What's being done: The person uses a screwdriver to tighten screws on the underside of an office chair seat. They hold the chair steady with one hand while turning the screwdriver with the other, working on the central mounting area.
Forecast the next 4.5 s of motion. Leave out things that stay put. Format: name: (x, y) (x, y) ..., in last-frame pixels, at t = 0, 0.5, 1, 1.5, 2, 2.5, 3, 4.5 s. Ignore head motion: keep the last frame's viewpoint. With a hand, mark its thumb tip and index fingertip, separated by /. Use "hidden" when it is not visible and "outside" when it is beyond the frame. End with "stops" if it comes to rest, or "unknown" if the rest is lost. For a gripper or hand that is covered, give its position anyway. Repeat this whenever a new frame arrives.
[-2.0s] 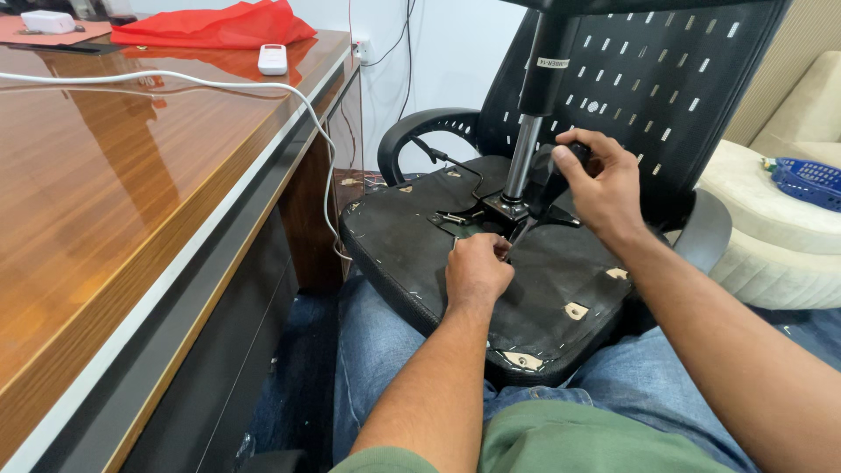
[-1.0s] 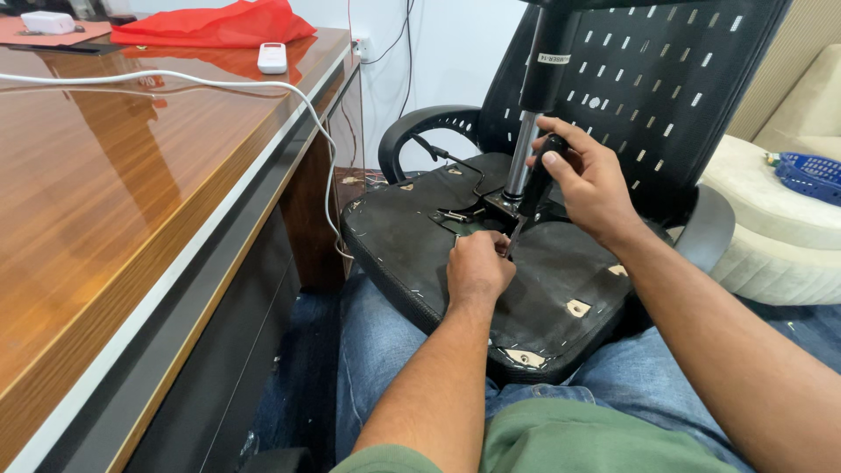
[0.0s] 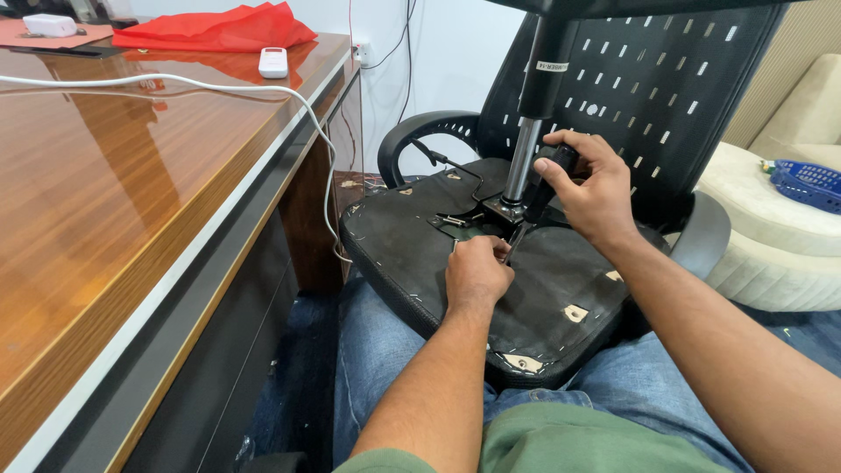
right hand: (539, 164)/(546, 140) (542, 156)/(529, 132) (541, 153)/(528, 127) (541, 154)/(538, 137) (531, 175)/(535, 140) (539, 170)/(527, 130) (548, 167)/(535, 127) (539, 168)/(537, 137)

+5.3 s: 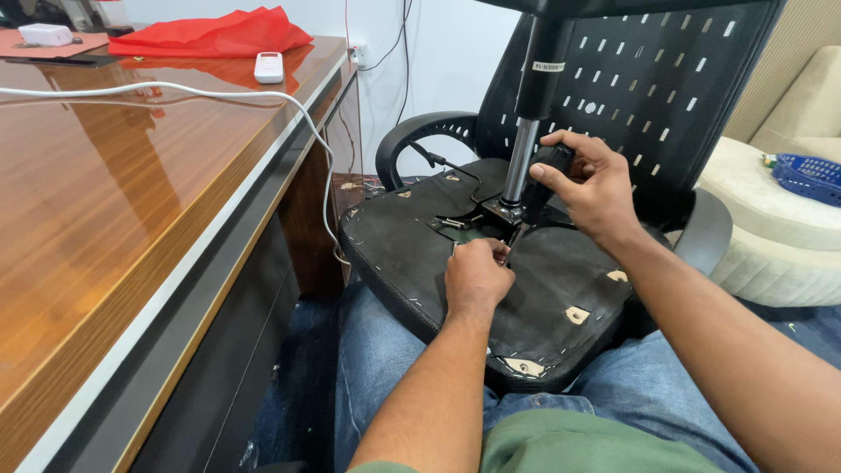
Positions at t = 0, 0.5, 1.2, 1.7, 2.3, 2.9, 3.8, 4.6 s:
right hand: (535, 172)/(542, 146) (541, 175)/(545, 142) (539, 169)/(545, 148) (543, 164)/(535, 135) (546, 164)/(537, 129) (542, 165)/(533, 127) (531, 168)/(536, 145) (528, 168)/(532, 149)

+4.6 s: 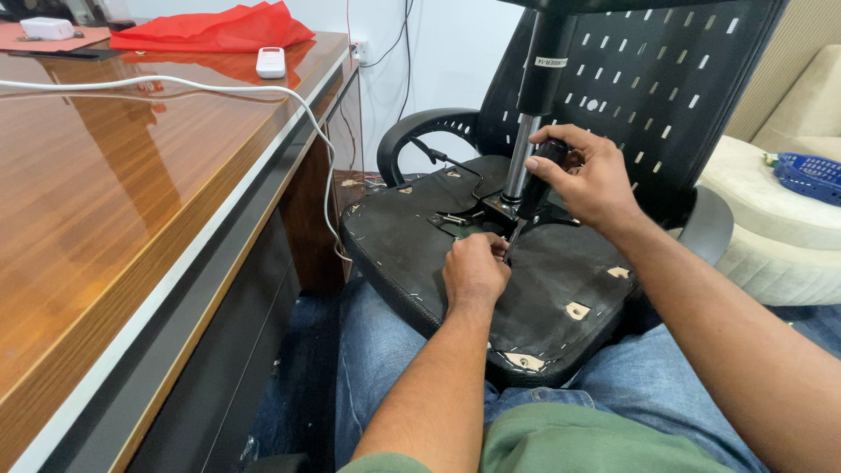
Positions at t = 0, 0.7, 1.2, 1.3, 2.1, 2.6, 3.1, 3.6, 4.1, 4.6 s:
black-handled screwdriver: (532, 197) (542, 196) (535, 197) (539, 200) (534, 201) (541, 203) (540, 201) (545, 207) stops
left hand: (496, 265)/(505, 248) (512, 253)/(514, 242) (509, 257)/(514, 247) stops
right hand: (529, 163)/(533, 145) (553, 149)/(557, 134) (544, 172)/(547, 136) (535, 172)/(547, 140) (533, 175)/(544, 139) (529, 175)/(558, 143) (558, 174)/(571, 125) (538, 179)/(563, 152) (567, 178)/(573, 135) (543, 179)/(567, 155)

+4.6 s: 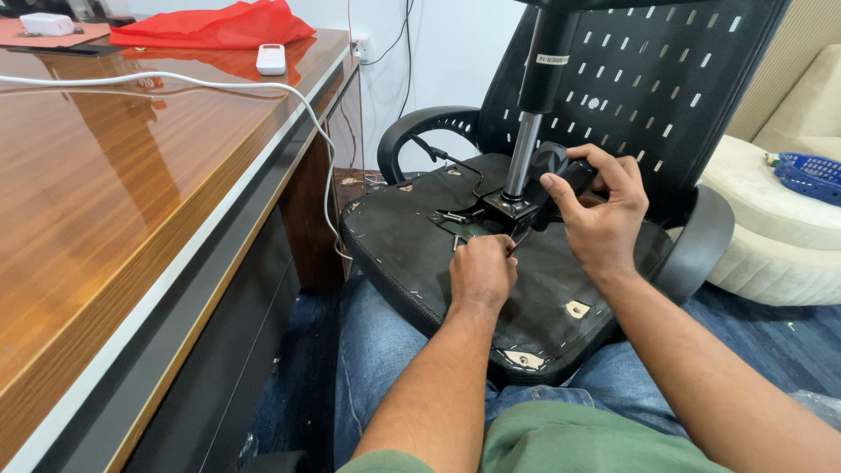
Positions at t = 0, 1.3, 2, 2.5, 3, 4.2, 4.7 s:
right hand: (543, 177)/(567, 153) (550, 177)/(571, 157) (550, 178)/(553, 151) (557, 164)/(555, 149) (551, 169)/(554, 145) (547, 167)/(553, 148) (559, 168)/(548, 131)

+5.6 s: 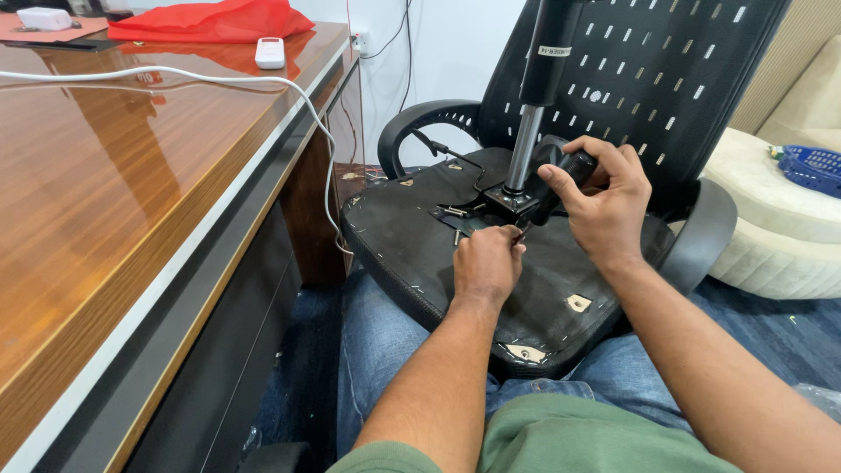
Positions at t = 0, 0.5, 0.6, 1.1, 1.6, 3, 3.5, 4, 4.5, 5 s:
left hand: (520, 244)/(519, 232) (513, 244)/(519, 227) (509, 250)/(518, 228) (512, 247)/(515, 237) (504, 257)/(511, 237) (503, 262)/(512, 235) (500, 257)/(509, 235) (503, 260)/(508, 235) (507, 252)/(512, 236) (502, 258)/(511, 237)
right hand: (540, 170)/(566, 151) (574, 171)/(581, 127) (570, 172)/(576, 128) (550, 174)/(550, 136) (537, 171)/(562, 145) (546, 162)/(566, 138) (559, 160)/(557, 117) (538, 164)/(551, 135) (561, 155)/(560, 128) (561, 167)/(546, 140)

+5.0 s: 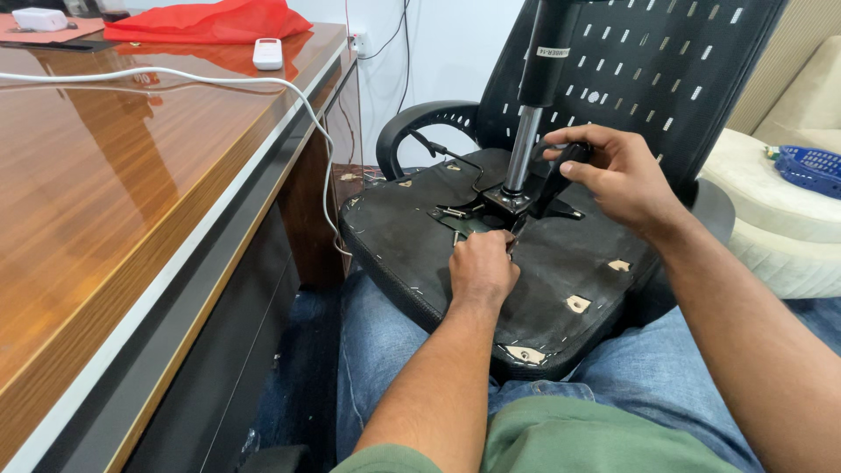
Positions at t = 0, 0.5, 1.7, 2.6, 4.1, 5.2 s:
right hand: (562, 168)/(547, 140) (547, 162)/(551, 140) (556, 155)/(560, 139) (558, 153)/(560, 130) (559, 146)/(560, 122) (589, 158)/(596, 127)

